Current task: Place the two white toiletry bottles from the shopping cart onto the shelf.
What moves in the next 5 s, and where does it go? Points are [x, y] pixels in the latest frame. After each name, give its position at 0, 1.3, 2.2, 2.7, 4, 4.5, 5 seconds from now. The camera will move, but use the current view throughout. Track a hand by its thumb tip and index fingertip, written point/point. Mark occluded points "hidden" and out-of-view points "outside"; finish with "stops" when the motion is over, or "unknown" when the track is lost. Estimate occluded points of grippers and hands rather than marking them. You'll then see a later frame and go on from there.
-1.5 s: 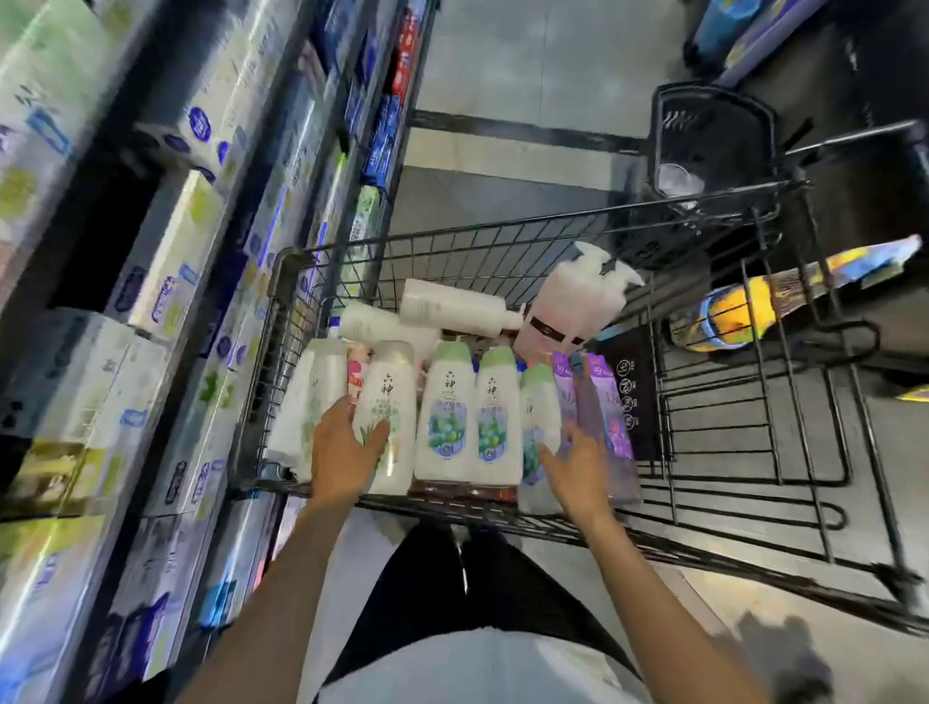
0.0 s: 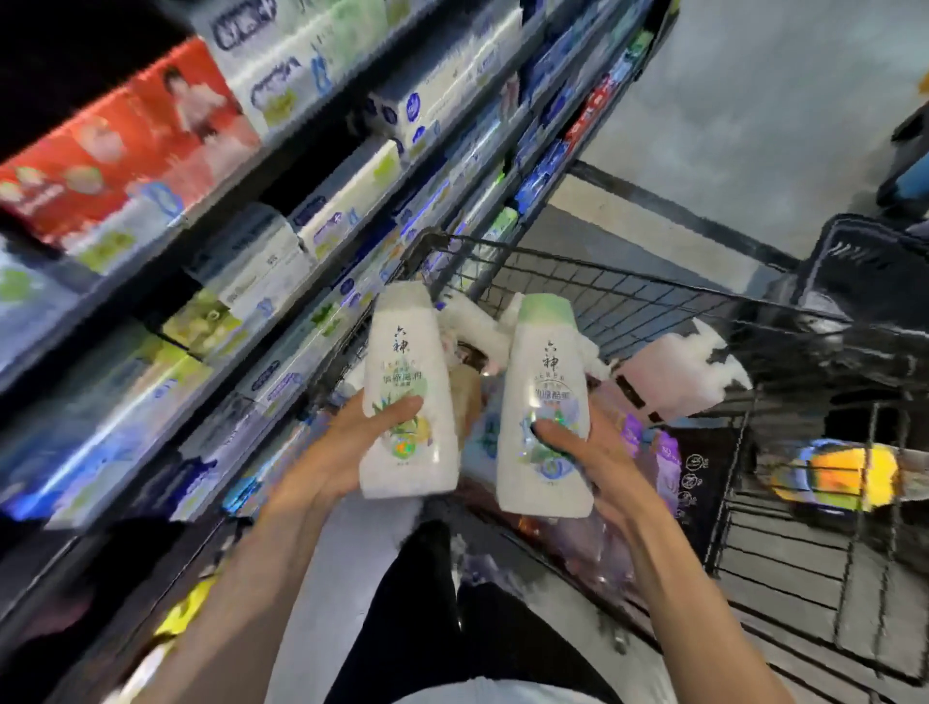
white Liushen bottle with gold cap: [408, 392] outside outside outside outside outside outside
white Liushen bottle with green cap: [544, 406] outside outside outside outside outside outside
left hand: [416, 407]/[424, 391] outside outside outside outside outside outside
right hand: [535, 429]/[534, 394] outside outside outside outside outside outside

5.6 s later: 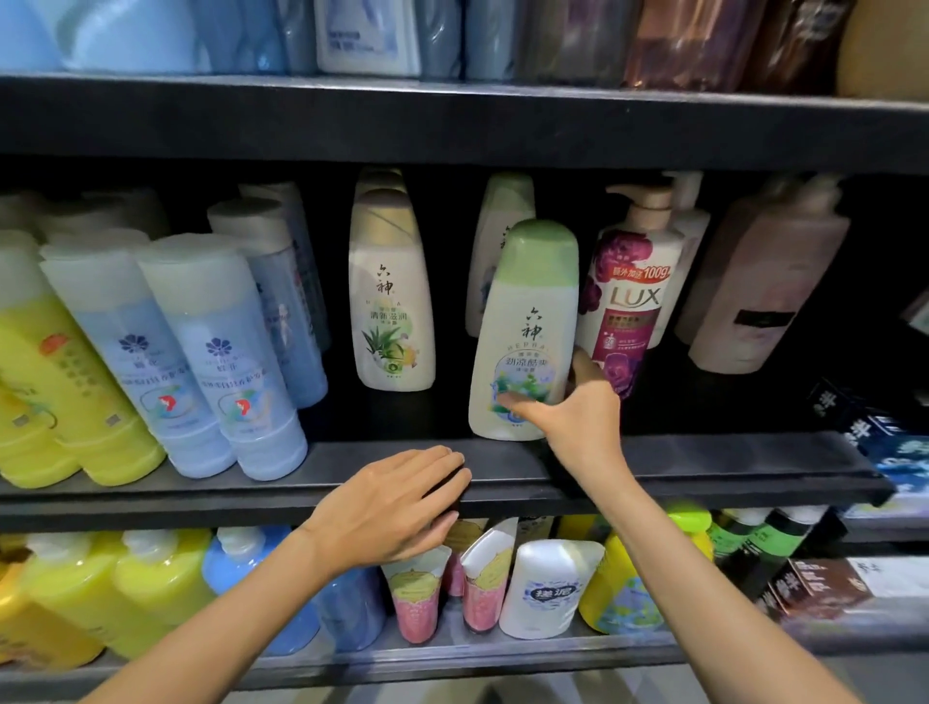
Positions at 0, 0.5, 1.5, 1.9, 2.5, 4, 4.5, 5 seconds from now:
white Liushen bottle with green cap: [524, 331] [508, 288] [509, 275] [526, 275] stops
left hand: [457, 506]/[461, 470] [456, 507]/[461, 470] [455, 507]/[460, 469] [441, 416]/[443, 386] unknown
right hand: [494, 397]/[533, 359] [496, 339]/[528, 310] [499, 323]/[537, 287] [515, 382]/[516, 370] unknown

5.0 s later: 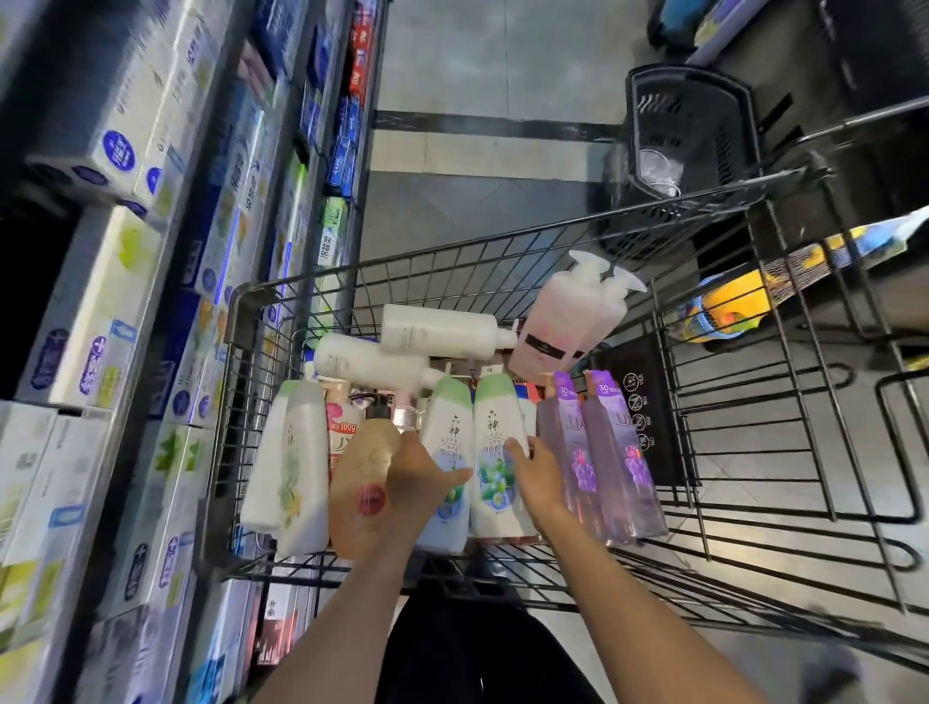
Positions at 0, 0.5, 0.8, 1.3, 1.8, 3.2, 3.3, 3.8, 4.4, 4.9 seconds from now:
white Liushen bottle with green cap: [447, 464] [380, 459] [349, 458] [156, 635] outside outside outside outside outside outside
white Liushen bottle with green cap: [501, 456] [500, 459] [475, 440] [312, 501] outside outside outside outside outside outside
left hand: [468, 471]/[417, 443] [385, 447]/[401, 444] [353, 454]/[366, 437] [198, 631]/[169, 580] outside outside outside outside outside outside
right hand: [510, 441]/[512, 444] [476, 480]/[513, 459] [453, 458]/[471, 435] [302, 563]/[298, 464] outside outside outside outside outside outside

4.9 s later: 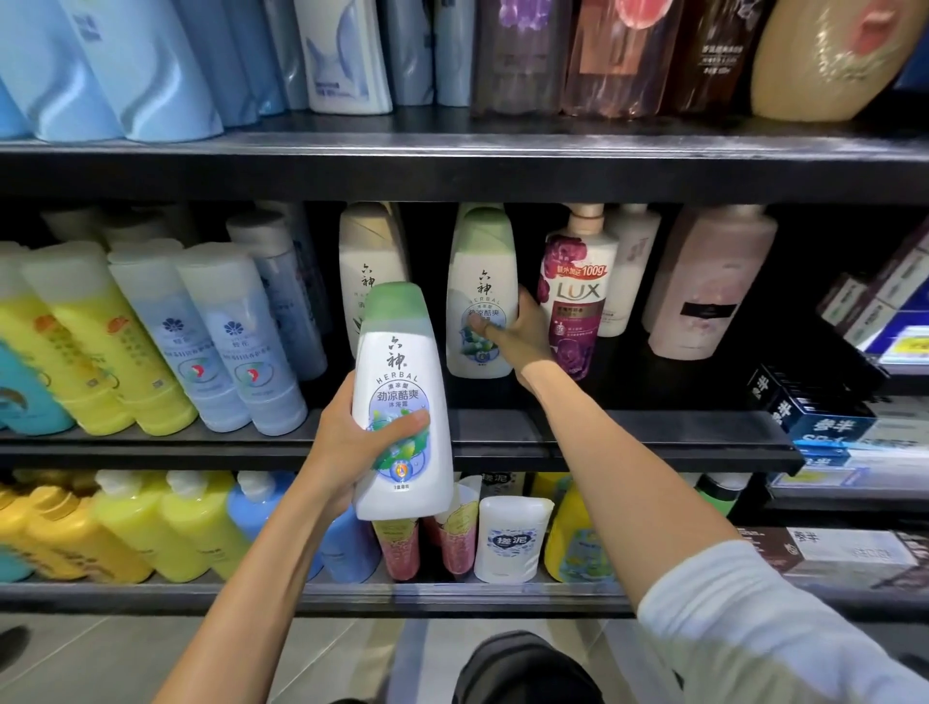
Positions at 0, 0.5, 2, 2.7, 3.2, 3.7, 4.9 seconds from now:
white Liushen bottle with green cap: [399, 404] [400, 388] [482, 324] [487, 313] stops
white Liushen bottle with green cap: [482, 295] [481, 219] [481, 219] [481, 219] [481, 219] hidden hidden
left hand: [426, 421]/[402, 381] [427, 407]/[399, 369] [485, 387]/[457, 336] [487, 373]/[463, 331] [484, 366]/[459, 332] [447, 368]/[419, 345] unknown
right hand: [469, 324]/[494, 299] [522, 413]/[529, 384] [535, 451]/[541, 436] [536, 452]/[539, 437] [535, 452]/[539, 437] [544, 442]/[547, 428] unknown

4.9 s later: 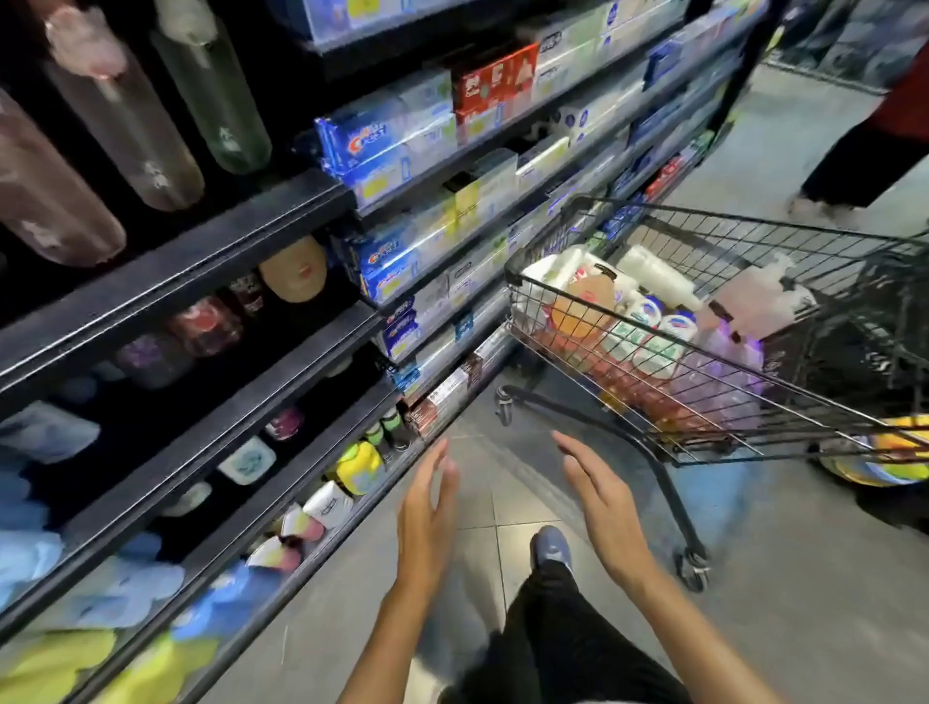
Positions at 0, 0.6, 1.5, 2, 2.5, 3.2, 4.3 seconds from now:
white Safeguard bottle with blue cap: [630, 329] [630, 329] [637, 329] [634, 336] [608, 299] [595, 292] [524, 256]
white Safeguard bottle with blue cap: [665, 345] [665, 345] [671, 345] [667, 351] [661, 355] [641, 353] [587, 234]
left hand: [456, 458]/[451, 437] [647, 271]/[634, 264] [661, 317]/[634, 293] [655, 327]/[629, 311] [633, 285]/[621, 280] [619, 277]/[607, 275] [556, 237]/[529, 226]
right hand: [562, 459]/[548, 434] [715, 288]/[707, 279] [687, 321]/[684, 326] [682, 330]/[683, 337] [659, 328]/[687, 341] [629, 323]/[654, 339] [592, 233]/[586, 215]

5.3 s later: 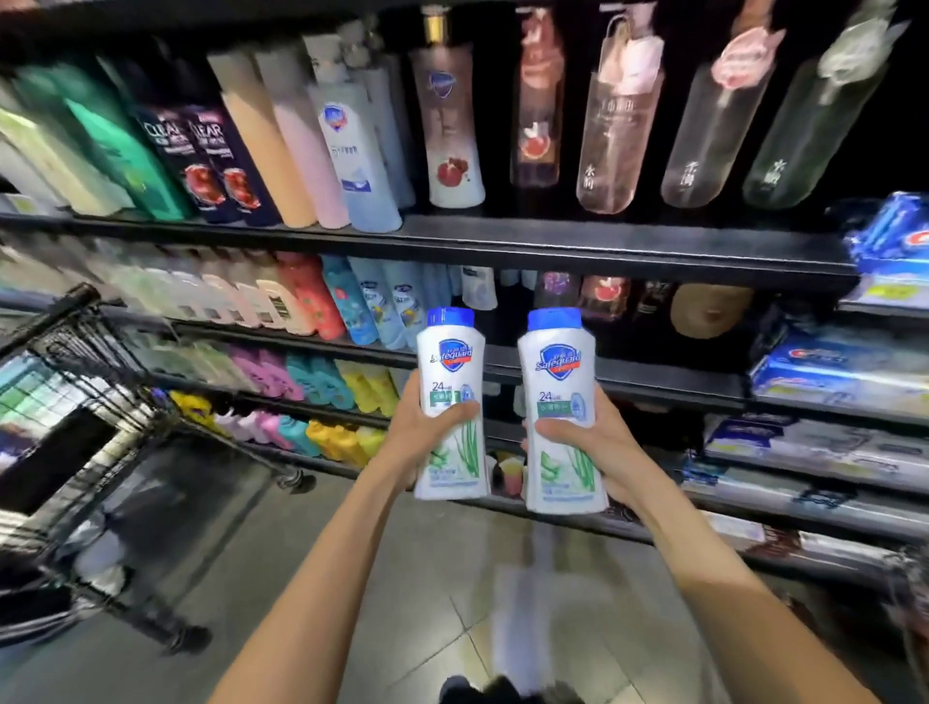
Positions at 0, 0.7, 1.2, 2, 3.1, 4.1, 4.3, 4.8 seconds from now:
white Safeguard bottle with blue cap: [451, 404] [445, 362] [458, 338] [470, 308] [445, 341] [445, 341] [445, 341] hidden
white Safeguard bottle with blue cap: [562, 411] [527, 371] [527, 377] [521, 367] [521, 376] [478, 315] [480, 309] [465, 297]
left hand: [479, 408]/[453, 379] [475, 359]/[468, 347] [477, 326]/[475, 324] [487, 323]/[462, 301] [458, 365]/[457, 345] [441, 370]/[447, 361] stops
right hand: [534, 433]/[544, 390] [506, 381]/[519, 353] [506, 387]/[517, 358] [500, 378]/[515, 345] [500, 389]/[517, 352] [463, 337]/[478, 309] [474, 337]/[493, 316] [463, 321]/[481, 303]

